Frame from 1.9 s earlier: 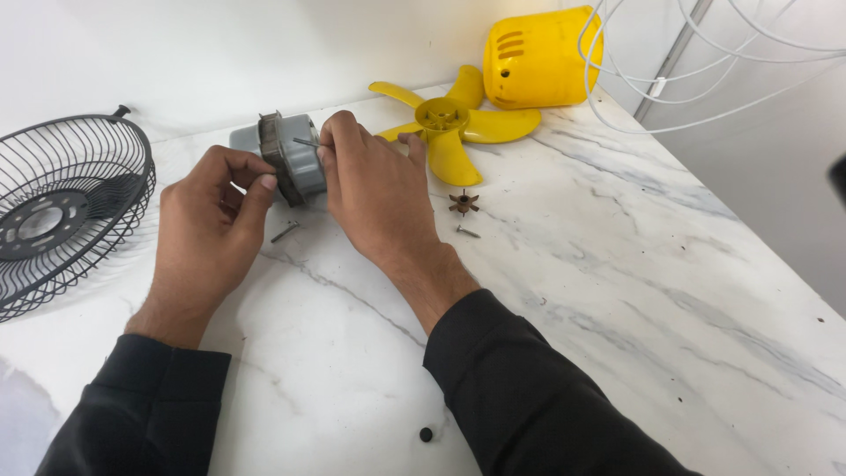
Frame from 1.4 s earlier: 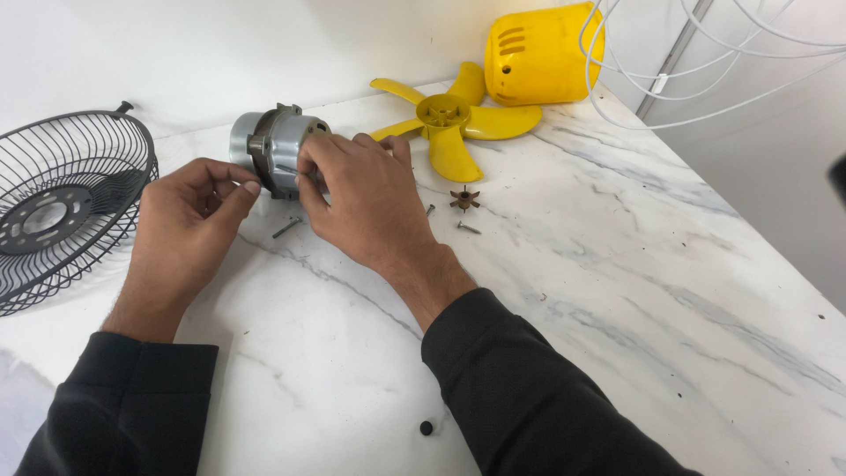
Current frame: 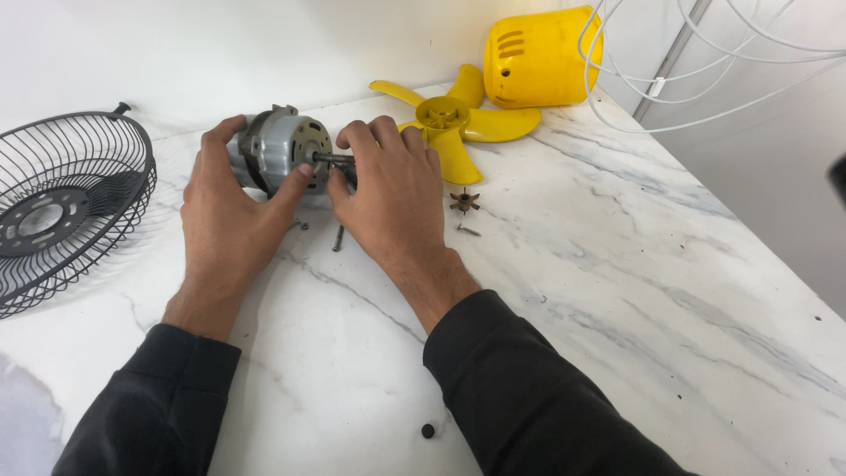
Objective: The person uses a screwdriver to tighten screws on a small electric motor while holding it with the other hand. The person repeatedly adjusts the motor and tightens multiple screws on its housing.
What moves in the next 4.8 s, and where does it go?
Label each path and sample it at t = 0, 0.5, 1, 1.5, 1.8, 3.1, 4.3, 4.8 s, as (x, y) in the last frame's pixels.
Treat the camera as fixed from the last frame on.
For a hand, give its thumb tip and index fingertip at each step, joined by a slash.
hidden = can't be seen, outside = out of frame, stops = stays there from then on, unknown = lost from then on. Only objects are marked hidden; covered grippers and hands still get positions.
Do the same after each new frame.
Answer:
gray metal electric motor: (280, 153) (250, 149) (250, 148) (250, 157) (236, 156) stops
red and black screwdriver: (349, 168) (352, 172) (351, 168) (352, 129) (340, 143) (371, 128) (368, 132) (365, 125)
left hand: (308, 170)/(238, 121) (221, 135)/(197, 141) (237, 139)/(201, 138) (264, 169)/(208, 131) (260, 167)/(194, 130) (272, 175)/(195, 133) (271, 181)/(203, 140) (273, 176)/(205, 134)
right hand: (337, 175)/(348, 147) (346, 184)/(360, 159) (347, 184)/(361, 169) (345, 141)/(361, 129) (339, 146)/(355, 144) (428, 106)/(417, 114) (420, 100)/(418, 111) (420, 95)/(423, 109)

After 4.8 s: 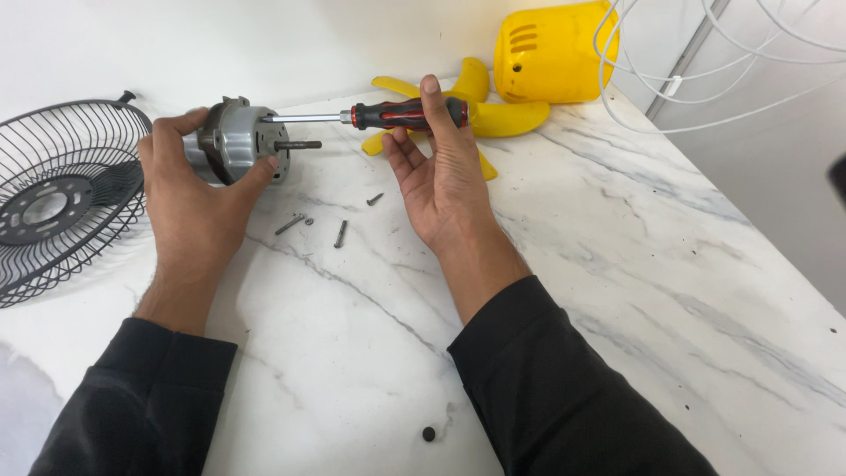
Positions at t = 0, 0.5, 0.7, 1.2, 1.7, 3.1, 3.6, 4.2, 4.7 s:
red and black screwdriver: (370, 116) (366, 115) (365, 107) (360, 105) (366, 104) (355, 98) (353, 104) (352, 101) (349, 96)
left hand: (272, 167)/(201, 121) (268, 165)/(195, 123) (268, 162)/(194, 121) (262, 149)/(224, 118) (261, 144)/(260, 122) (245, 131)/(250, 123) (243, 132)/(244, 116) (235, 133)/(243, 122) (236, 133)/(245, 119)
right hand: (430, 85)/(431, 100) (423, 89)/(430, 101) (424, 87)/(425, 96) (430, 87)/(419, 97) (435, 85)/(416, 90) (423, 86)/(408, 96) (425, 90)/(406, 89) stops

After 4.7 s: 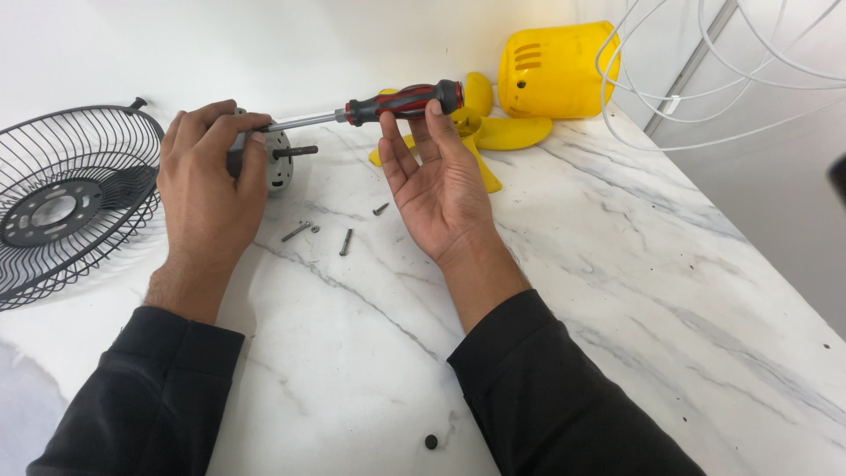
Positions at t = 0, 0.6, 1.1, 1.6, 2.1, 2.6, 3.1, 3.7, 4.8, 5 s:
red and black screwdriver: (364, 111) (367, 116) (368, 116) (371, 135) (368, 137) (370, 136) (372, 132) (369, 130) (365, 129) (376, 131)
right hand: (433, 105)/(422, 103) (437, 108)/(427, 106) (439, 99)/(424, 107) (425, 101)/(419, 96) (414, 107)/(410, 103) (402, 117)/(400, 118) (432, 93)/(399, 105) (418, 107)/(399, 121) (406, 100)/(398, 118) (405, 104)/(412, 107)

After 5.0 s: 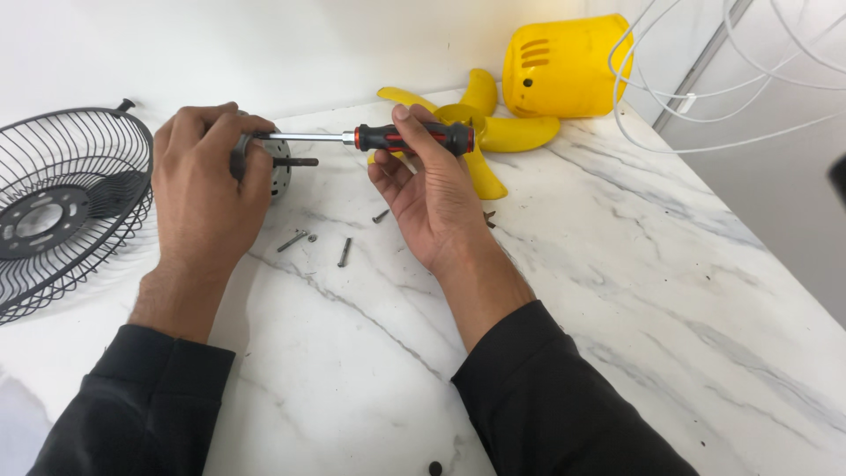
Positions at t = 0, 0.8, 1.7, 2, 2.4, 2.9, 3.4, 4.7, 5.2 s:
red and black screwdriver: (373, 138) (378, 129) (368, 135) (370, 131) (377, 142) (384, 136) (379, 149) (337, 191) (349, 169)
left hand: (258, 147)/(265, 133) (261, 154)/(270, 141) (254, 150)/(240, 125) (255, 151)/(261, 136) (254, 146)/(259, 145) (239, 142)/(244, 143) (245, 144)/(257, 141) (249, 142)/(250, 146) (241, 153)/(238, 128)
right hand: (402, 110)/(410, 111) (409, 117)/(418, 115) (418, 104)/(415, 111) (417, 111)/(429, 104) (416, 113)/(423, 99) (435, 110)/(424, 115) (423, 115)/(410, 125) (343, 216)/(353, 197) (334, 183)/(343, 176)

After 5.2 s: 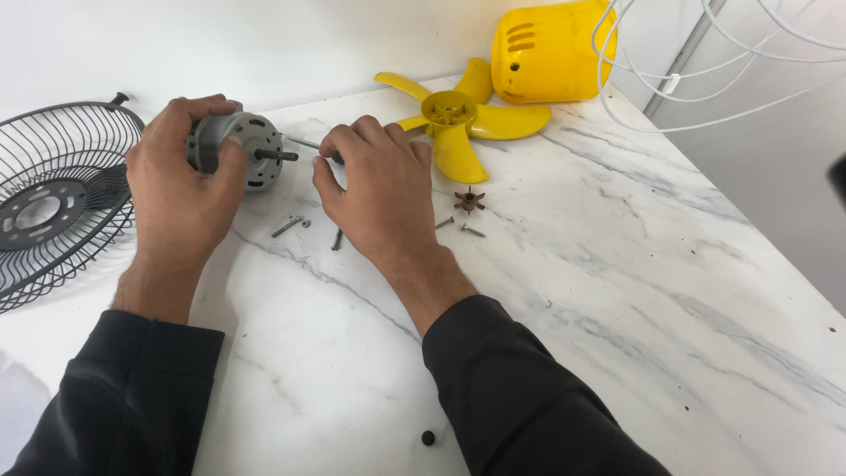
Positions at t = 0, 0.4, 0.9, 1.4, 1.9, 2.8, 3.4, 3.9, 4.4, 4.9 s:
red and black screwdriver: (336, 155) (333, 148) (368, 156) stops
left hand: (228, 141)/(224, 116) (238, 145)/(202, 95) (243, 152)/(177, 84) (248, 156)/(197, 103) (243, 161)/(242, 133) (244, 159)/(242, 137) (238, 164)/(240, 140) (240, 164)/(239, 142) (241, 163)/(242, 137) (250, 161)/(247, 136)
right hand: (321, 168)/(330, 161) (316, 153)/(320, 148) (247, 141)/(260, 150) (254, 142)/(259, 151) (257, 136)/(264, 152) (258, 144)/(260, 146) (249, 143)/(256, 148) (256, 148)/(263, 136) (257, 150)/(268, 133) (264, 148)/(271, 130)

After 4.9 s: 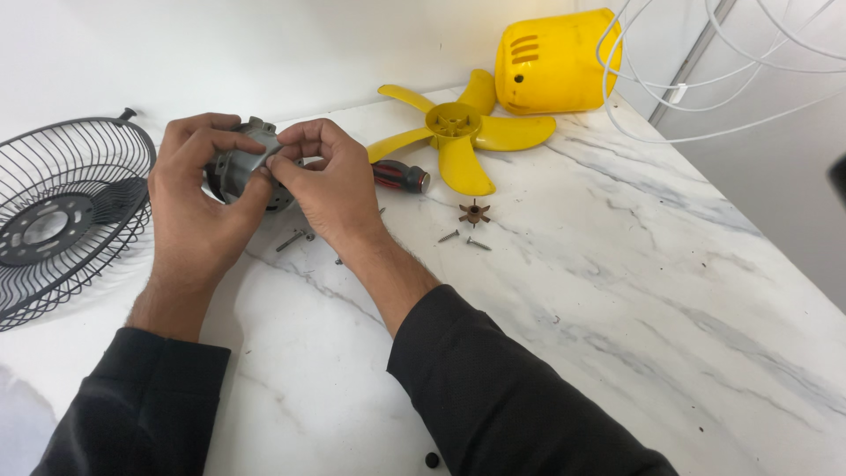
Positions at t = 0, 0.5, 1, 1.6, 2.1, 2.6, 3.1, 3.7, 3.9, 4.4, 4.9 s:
left hand: (258, 177)/(255, 152) (267, 171)/(255, 147) (271, 178)/(258, 149) (272, 177)/(257, 146) (272, 173)/(255, 146) (271, 178)/(255, 147) (258, 172)/(248, 144) (258, 178)/(257, 152) (253, 170)/(256, 141) (251, 160)/(252, 137) (244, 160)/(237, 149)
right hand: (272, 164)/(279, 146) (275, 154)/(279, 142) (277, 156)/(281, 143) (272, 160)/(275, 143) (275, 149)/(284, 141) (271, 156)/(277, 134) (262, 158)/(274, 134) (262, 158)/(270, 135) (268, 158)/(274, 133) (260, 194)/(271, 137) (242, 212)/(262, 128)

